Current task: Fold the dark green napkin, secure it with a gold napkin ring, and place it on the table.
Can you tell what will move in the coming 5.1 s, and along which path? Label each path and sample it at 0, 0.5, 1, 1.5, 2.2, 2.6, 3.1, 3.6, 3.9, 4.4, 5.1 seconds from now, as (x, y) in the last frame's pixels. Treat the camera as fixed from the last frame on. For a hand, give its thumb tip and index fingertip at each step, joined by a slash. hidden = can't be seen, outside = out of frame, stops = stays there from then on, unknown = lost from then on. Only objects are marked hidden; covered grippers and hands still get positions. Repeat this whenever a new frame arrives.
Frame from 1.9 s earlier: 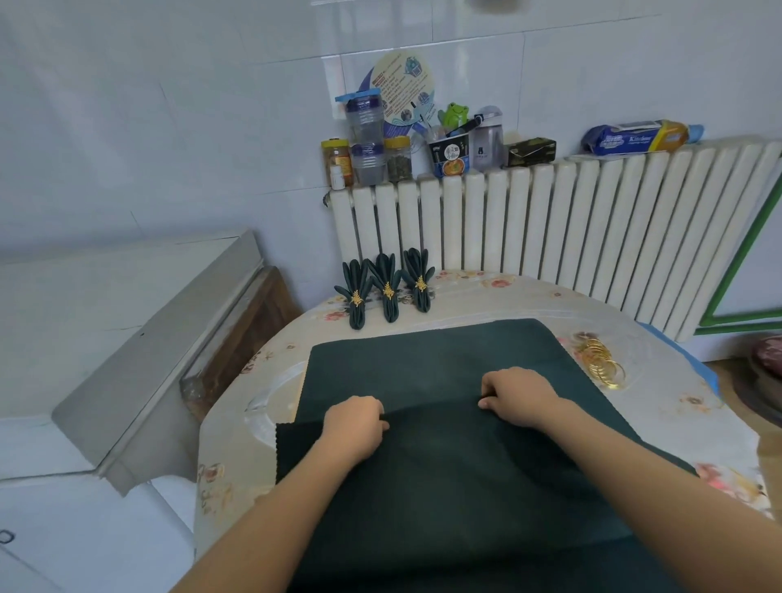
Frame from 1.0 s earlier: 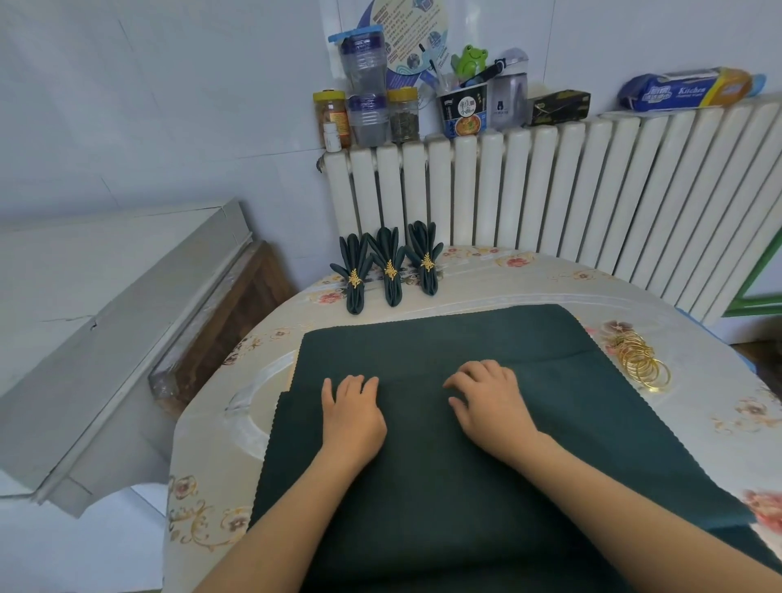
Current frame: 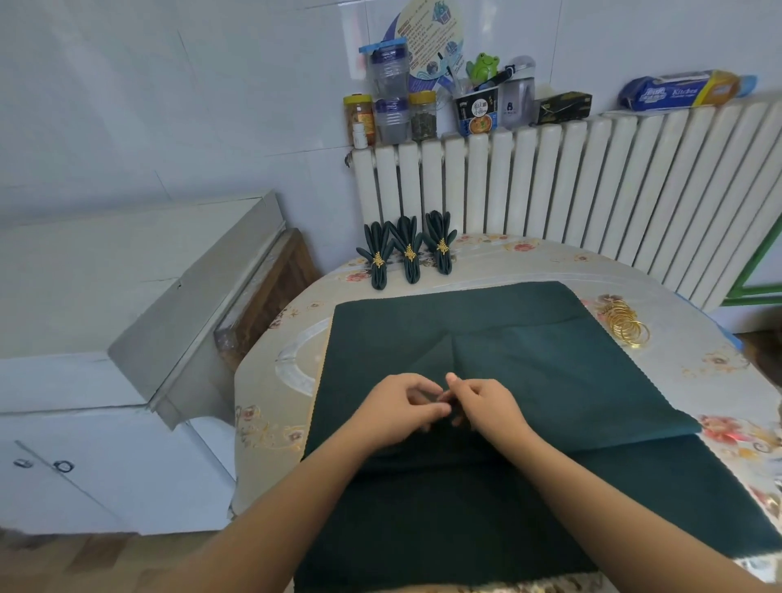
dark green napkin: (483, 394) (484, 407) (487, 405) (480, 404) (491, 410) (484, 403) (486, 411) (489, 410) stops
left hand: (446, 403)/(444, 393) (409, 433)/(407, 398) (403, 432)/(402, 395) (450, 379)/(446, 351) (459, 374)/(455, 345) (452, 369)/(448, 342) (459, 365)/(452, 342) (480, 382)/(470, 351) (480, 382)/(471, 353) (488, 392)/(469, 353) (490, 392)/(472, 353)
right hand: (445, 378)/(438, 401) (457, 430)/(452, 421) (458, 463)/(463, 446) (457, 467)/(457, 452) (547, 346)/(531, 321) (549, 331)/(552, 323) (509, 396)/(495, 382) (488, 448)/(482, 432) (488, 451)/(478, 446) (532, 386)/(535, 364) (516, 436)/(509, 417)

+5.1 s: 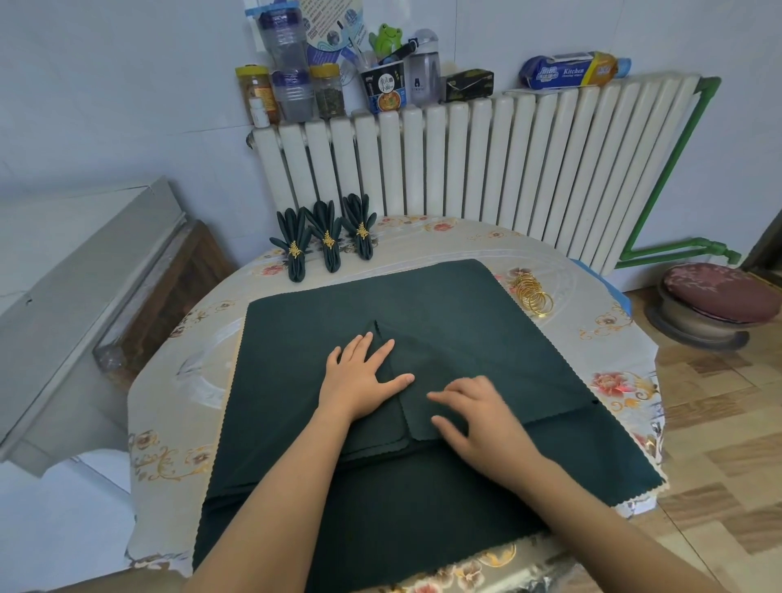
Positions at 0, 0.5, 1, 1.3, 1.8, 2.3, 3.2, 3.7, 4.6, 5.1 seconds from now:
dark green napkin: (413, 394) (408, 398) (390, 406) (389, 402) (406, 386) (416, 384) (419, 384) (421, 388) (405, 380) (386, 371)
left hand: (410, 374)/(392, 337) (400, 378)/(391, 356) (338, 469)/(346, 454) (326, 422)/(341, 421) (359, 342)/(353, 317) (355, 332)/(360, 312) (411, 409)/(429, 404) (432, 423)/(437, 409) (438, 412)/(424, 427) (423, 407)/(419, 380)
right hand: (431, 416)/(426, 397) (418, 444)/(409, 442) (406, 447)/(405, 449) (381, 446)/(395, 433) (387, 447)/(411, 449) (399, 440)/(410, 433) (408, 464)/(414, 458) (464, 457)/(458, 444) (455, 330)/(443, 319) (392, 346)/(382, 314)

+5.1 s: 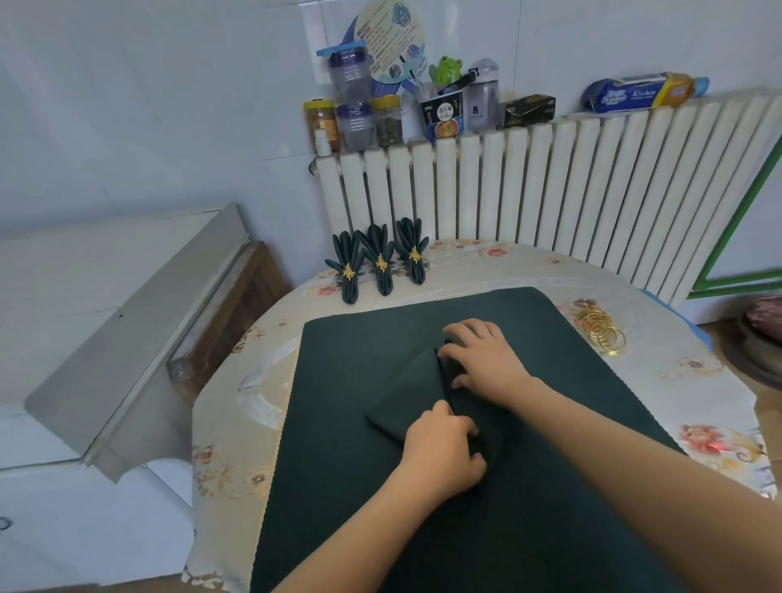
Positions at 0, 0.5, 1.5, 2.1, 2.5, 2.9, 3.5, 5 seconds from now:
dark green napkin: (442, 403) (448, 410) (457, 473) (458, 470) (461, 462) (460, 457) (458, 470) (465, 476)
left hand: (484, 447)/(478, 417) (479, 434)/(477, 418) (483, 476)/(491, 455) (443, 513)/(452, 500) (431, 445)/(406, 468) (420, 451)/(403, 447) (482, 427)/(510, 411) (471, 467)/(470, 460)
right hand: (448, 377)/(438, 343) (453, 368)/(446, 348) (542, 504)/(534, 502) (525, 499)/(531, 501) (505, 477)/(527, 490) (512, 483)/(512, 487) (502, 475)/(497, 462) (517, 520)/(506, 502)

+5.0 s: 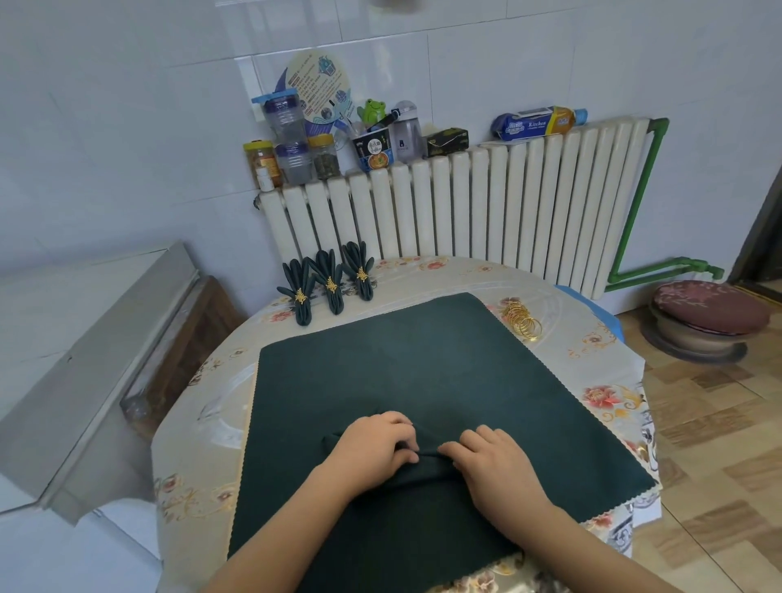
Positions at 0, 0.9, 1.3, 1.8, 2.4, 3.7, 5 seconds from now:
dark green napkin: (415, 457) (415, 460) (416, 467) (402, 453) (387, 448) (397, 453) (411, 396)
left hand: (419, 448)/(418, 443) (415, 455)/(417, 431) (415, 454)/(406, 439) (387, 455)/(389, 436) (373, 454)/(342, 442) (393, 455)/(391, 433) (411, 387)/(411, 372)
right hand: (463, 488)/(451, 473) (435, 453)/(442, 433) (435, 453)/(442, 441) (425, 447)/(422, 434) (424, 437)/(423, 431) (421, 477)/(424, 462) (431, 395)/(426, 378)

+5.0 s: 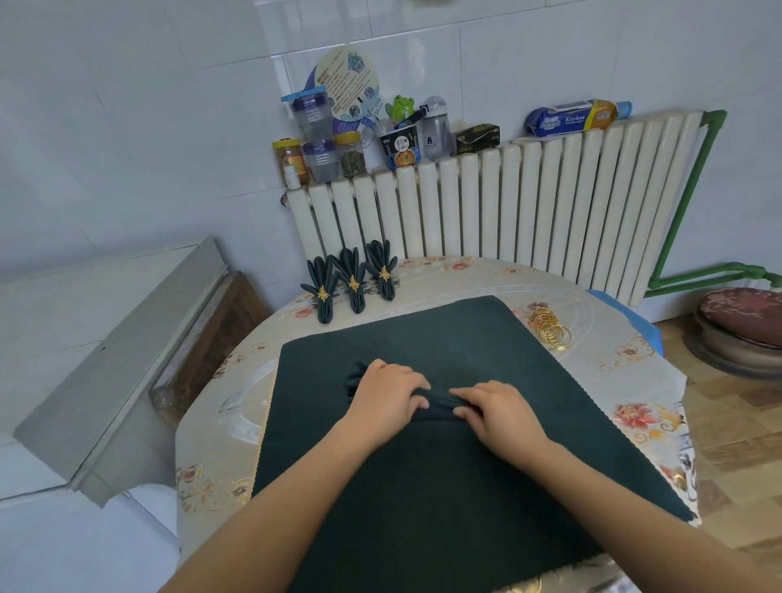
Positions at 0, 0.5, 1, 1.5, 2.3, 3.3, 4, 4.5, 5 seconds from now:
dark green napkin: (430, 403) (445, 364) (444, 359) (448, 398) (440, 463) (432, 341) (421, 265) stops
gold leaf napkin ring: hidden (559, 336) (555, 348) (496, 398) (450, 478) (435, 351) (423, 268) stops
left hand: (430, 394)/(431, 379) (447, 352)/(447, 346) (446, 349)/(446, 342) (442, 386)/(445, 382) (434, 451)/(451, 436) (417, 341)/(419, 344) unknown
right hand: (451, 404)/(446, 385) (549, 340)/(580, 322) (539, 344)/(556, 333) (490, 417)/(493, 388) (428, 482)/(460, 470) (441, 338)/(443, 343) (427, 258)/(430, 266) (428, 263)/(426, 268) (434, 293)/(433, 291)

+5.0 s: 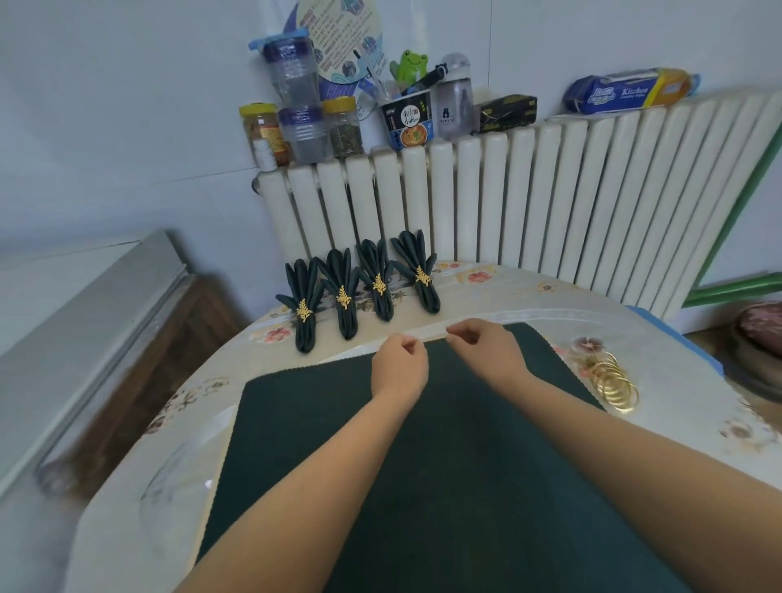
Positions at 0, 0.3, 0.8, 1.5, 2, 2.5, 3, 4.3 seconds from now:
dark green napkin: (434, 471) (434, 471) (434, 471) (433, 442) (430, 466) (430, 481) (423, 479) (425, 449)
left hand: (414, 335)/(418, 336) (420, 464)/(428, 461) outside outside outside outside (286, 453)/(286, 449) outside/(400, 522)
right hand: (449, 332)/(446, 326) (461, 455)/(454, 437) outside outside outside (496, 530)/(501, 512) (431, 405)/(436, 400) (544, 533)/(543, 468)

